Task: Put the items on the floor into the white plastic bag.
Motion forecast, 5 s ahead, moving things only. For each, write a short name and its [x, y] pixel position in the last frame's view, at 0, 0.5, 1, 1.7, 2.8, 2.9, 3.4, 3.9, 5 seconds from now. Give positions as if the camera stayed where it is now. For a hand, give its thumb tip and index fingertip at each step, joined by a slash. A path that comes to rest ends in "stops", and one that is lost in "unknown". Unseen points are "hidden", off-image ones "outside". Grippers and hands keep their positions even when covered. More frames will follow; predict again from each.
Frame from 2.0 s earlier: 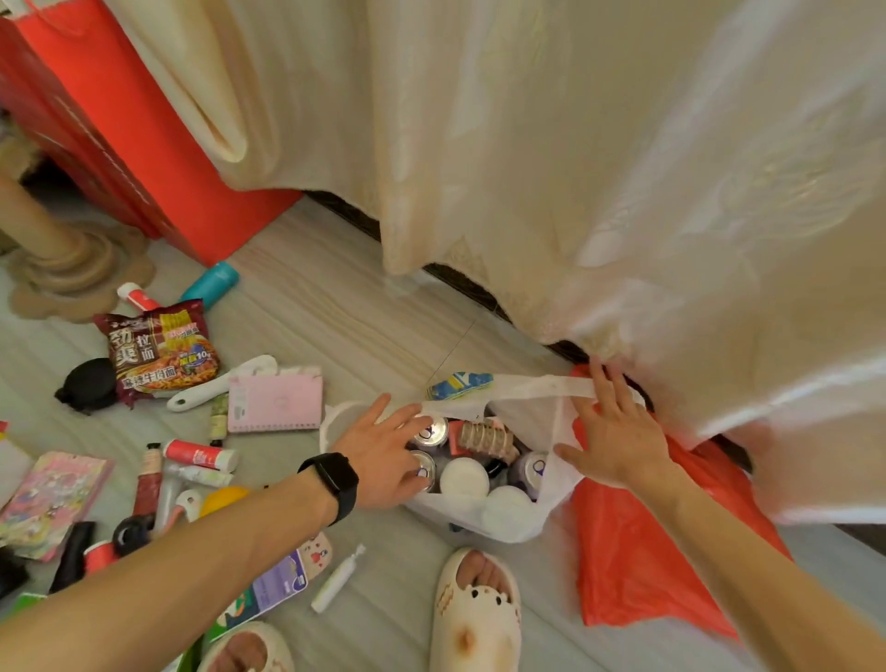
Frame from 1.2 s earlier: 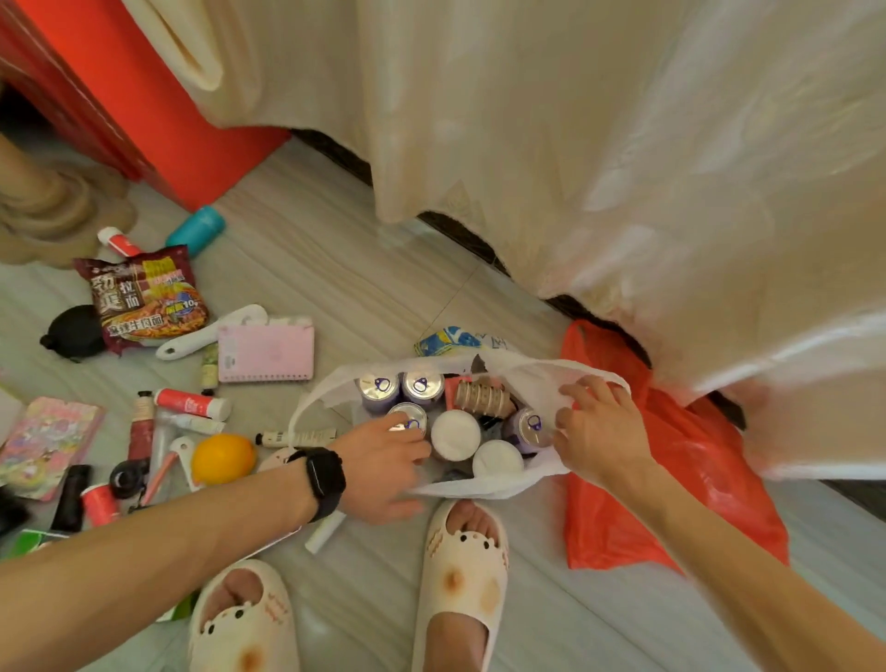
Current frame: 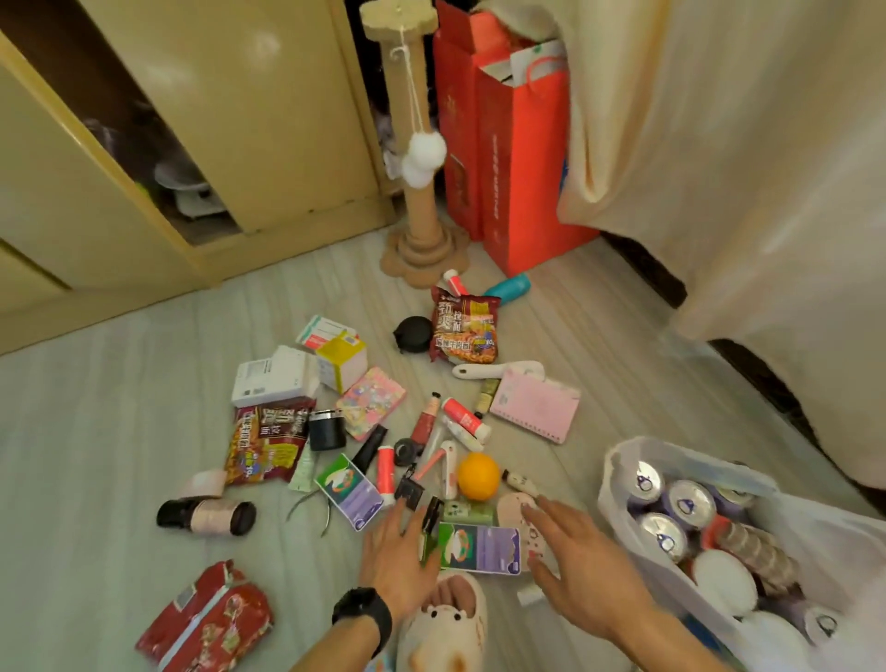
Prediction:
pink patterned case: [521, 518] [513, 515] [537, 508] [780, 540] [784, 555] stops
small green packet: [468, 513] [475, 511] [488, 485] [720, 533] [712, 526] stops
green and purple box: [479, 549] [479, 549] [479, 549] [479, 549] [479, 549] [488, 545] [517, 537] [768, 503] [752, 571]
small white bottle: [532, 594] [532, 594] [532, 594] [532, 594] [530, 608] [531, 611] [639, 552] [787, 597] hidden
left hand: [439, 541]/[425, 497] [456, 529]/[461, 508] [475, 495]/[477, 478] [709, 559]/[719, 513] [496, 547]/[500, 491] [497, 573]/[494, 523] [530, 550]/[533, 521] [820, 487]/[790, 457] [507, 465]/[495, 416]
right hand: [527, 554]/[522, 496] [505, 546]/[536, 509] [543, 527]/[555, 492] [786, 585]/[799, 547] [543, 637]/[531, 604] [542, 625]/[532, 603] [634, 565]/[634, 535] [776, 596]/[764, 569] [638, 554]/[637, 503]

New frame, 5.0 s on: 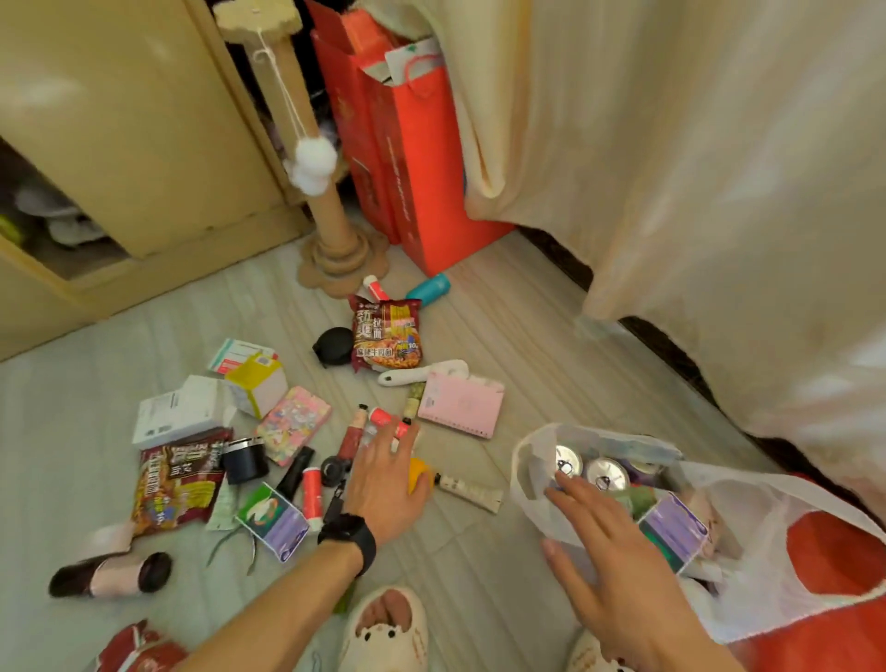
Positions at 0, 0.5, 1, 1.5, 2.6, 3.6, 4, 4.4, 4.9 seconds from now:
white plastic bag: [685, 527] [685, 527] [685, 527] [685, 527] [637, 517] [692, 517] [661, 522] [620, 501] [620, 486]
orange fruit: [417, 475] [410, 476] [412, 541] [594, 473] [570, 488] stops
beige hand cream tube: [469, 492] [469, 492] [467, 556] [690, 595] hidden hidden hidden hidden hidden
left hand: [428, 471]/[413, 422] [409, 505]/[417, 443] [418, 568]/[422, 516] [608, 505]/[609, 443] [556, 426]/[559, 437] [648, 402]/[635, 421] [580, 450]/[550, 373] [609, 480]/[607, 473] [546, 465]/[592, 402]
right hand: [545, 544]/[545, 491] [442, 521]/[437, 465] [484, 595]/[456, 559] [682, 608]/[676, 575] [621, 469]/[607, 445] outside outside [744, 522]/[738, 516] [765, 562]/[805, 467]

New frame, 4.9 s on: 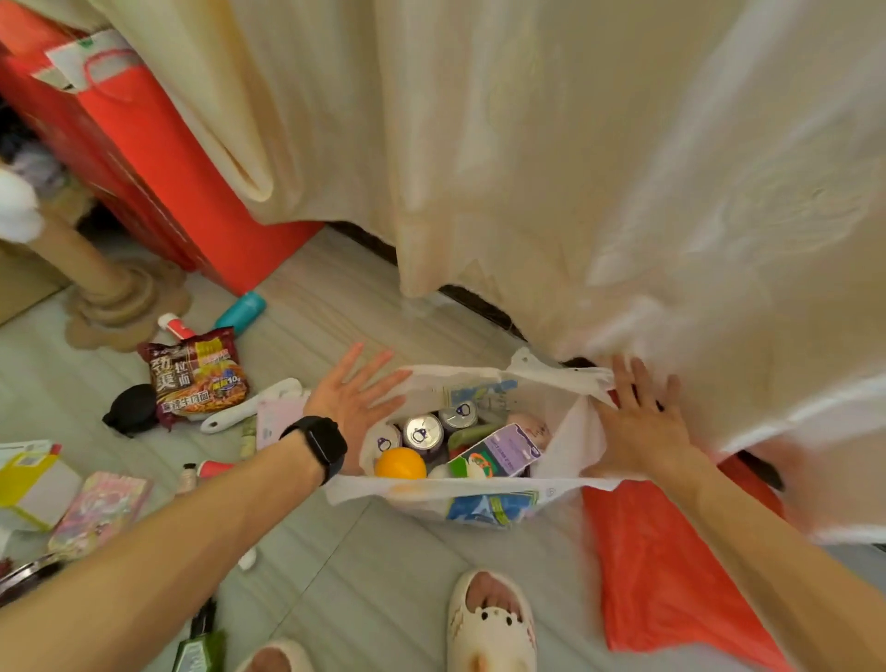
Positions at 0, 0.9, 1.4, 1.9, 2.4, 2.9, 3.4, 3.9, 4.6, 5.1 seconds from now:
white plastic bag: [471, 446] [481, 472] [488, 450] [499, 436] stops
green and purple box: [79, 643] [79, 643] [79, 643] [79, 643] [79, 643] [76, 636] [73, 657] [246, 494] [448, 428] [423, 431]
pink and white clippers: [248, 558] [248, 558] [248, 558] [248, 558] [248, 558] [216, 530] [327, 531] [387, 540] hidden hidden
left hand: [381, 460]/[411, 384] [401, 544]/[416, 431] [430, 455]/[418, 391] [423, 478]/[440, 403] [212, 629]/[192, 569] [149, 613]/[103, 598] [118, 667]/[129, 655] [254, 534]/[247, 474] [448, 484]/[453, 436] [293, 513]/[279, 456]
right hand: [575, 472]/[589, 382] [562, 493]/[582, 495] [574, 502]/[574, 452] [522, 462]/[530, 363] [267, 630]/[240, 546] [201, 577]/[175, 537] [324, 566]/[310, 540] [361, 551]/[355, 538] [501, 415]/[501, 405] [426, 490]/[423, 453]

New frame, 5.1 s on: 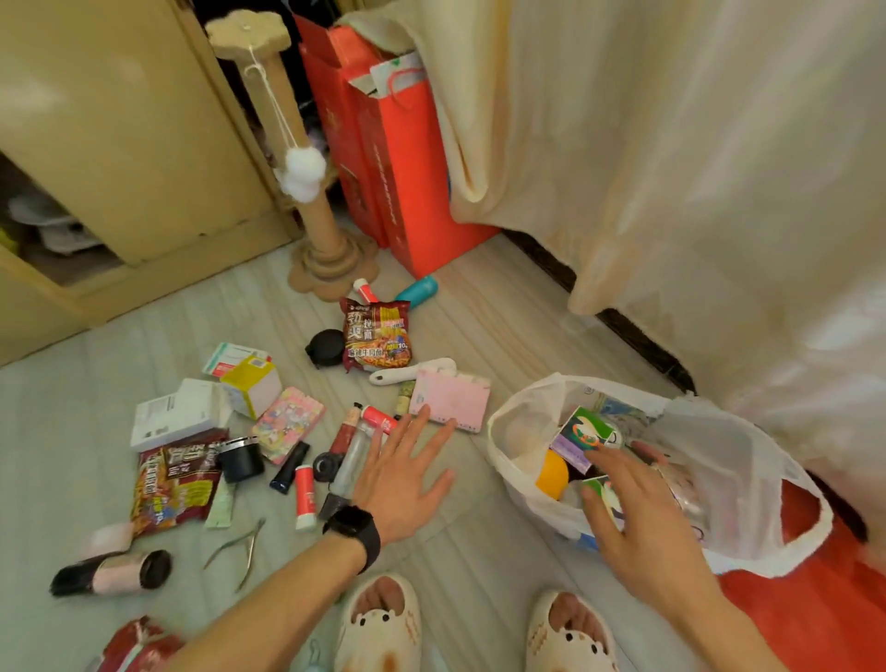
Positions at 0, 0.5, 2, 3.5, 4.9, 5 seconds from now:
red glue stick: [305, 495] [305, 495] [523, 415] [634, 445] stops
white tube: [379, 437] [379, 437] [658, 502] hidden [605, 458] [605, 458]
green pump bottle: [330, 560] [330, 560] [330, 560] hidden [322, 540] [318, 543]
red glue stick: [379, 420] [379, 420] [379, 420] [379, 420] [423, 484] [425, 499]
left hand: [452, 469]/[451, 417] [334, 527]/[314, 487] [517, 426]/[536, 395] [465, 482]/[481, 423] [329, 554]/[328, 503] [330, 556]/[329, 507]
right hand: [585, 490]/[584, 457] [435, 531]/[415, 503] [665, 512]/[656, 491] [553, 462]/[556, 416] [428, 518]/[403, 478] [422, 512]/[403, 488]

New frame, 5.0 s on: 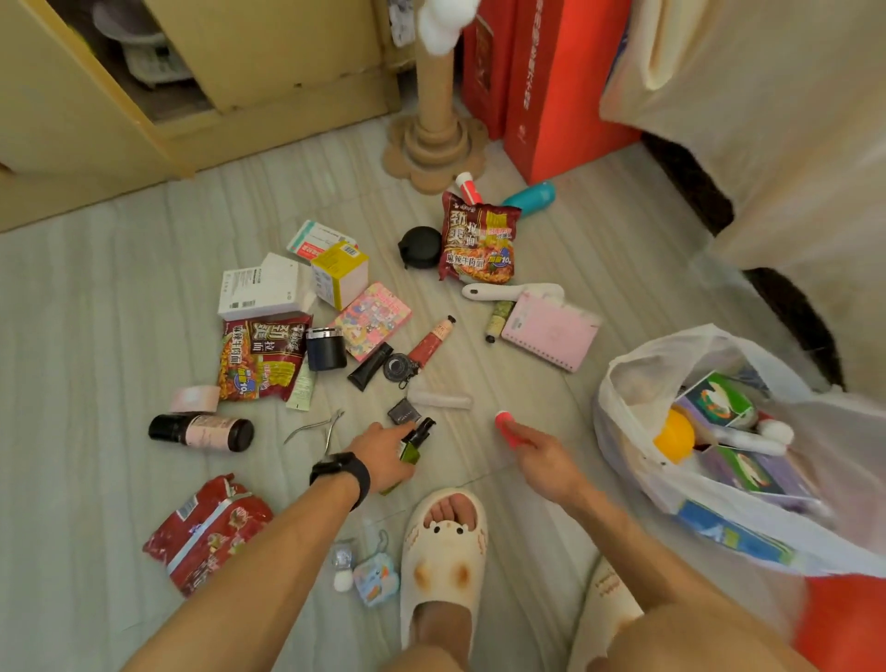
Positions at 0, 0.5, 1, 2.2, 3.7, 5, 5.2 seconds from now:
white plastic bag: [741, 450] [741, 450] [741, 450] [741, 450] [741, 450] [755, 472] [766, 474]
green pump bottle: [407, 450] [856, 443] hidden hidden hidden hidden hidden
red glue stick: [509, 430] [813, 567] outside [720, 357] stops
small black square compact: [403, 412] [403, 412] [403, 412] [403, 412] [441, 423] [776, 452] [776, 452]
translucent slim tube: [440, 400] [440, 400] [440, 400] [440, 400] [563, 422] hidden hidden
small black round compact: [399, 367] [399, 367] [399, 367] [399, 367] [403, 395] [830, 423] [830, 423]
left hand: [415, 465]/[415, 416] [759, 444]/[771, 386] [849, 477]/[829, 446] [595, 451]/[612, 392] [453, 437]/[459, 412] [750, 435]/[778, 384] [712, 398]/[732, 396]
right hand: [519, 447]/[500, 417] [885, 617]/[858, 546] outside [741, 507]/[749, 431] [561, 442]/[570, 418] [868, 536]/[871, 481] outside

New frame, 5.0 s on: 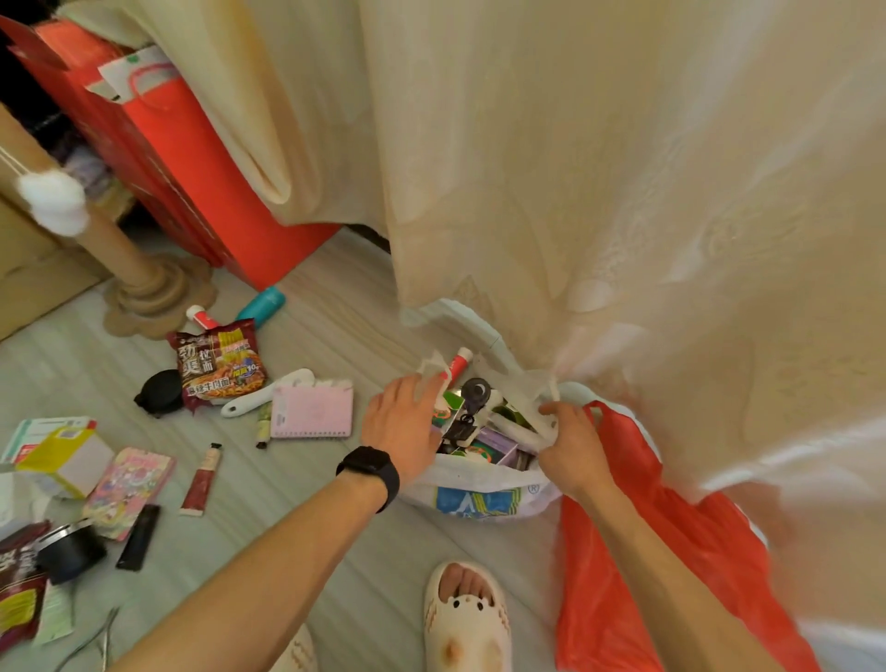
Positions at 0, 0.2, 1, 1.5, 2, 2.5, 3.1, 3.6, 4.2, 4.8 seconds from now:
white plastic bag: [485, 446] [476, 447] [455, 462] [472, 440] [436, 429] [437, 442] [453, 455] [461, 475] [459, 470] [403, 460]
red glue stick: [457, 366] [457, 366] [457, 366] [432, 329] [412, 308] [434, 435] stops
left hand: [438, 427]/[440, 379] [397, 414]/[412, 404] [348, 442]/[321, 422] [381, 396]/[399, 373] [347, 385]/[351, 390] [359, 356]/[364, 372] [375, 400]/[380, 359] [365, 441]/[370, 395] [359, 510]/[381, 393] [248, 508]/[212, 458]
right hand: [548, 455]/[539, 412] [536, 398]/[553, 384] [562, 452]/[595, 430] [433, 325]/[431, 318] [399, 315]/[410, 307] [500, 466]/[497, 406] [507, 510]/[524, 481] [572, 451]/[566, 424] [561, 546]/[578, 409] [267, 518]/[269, 465]

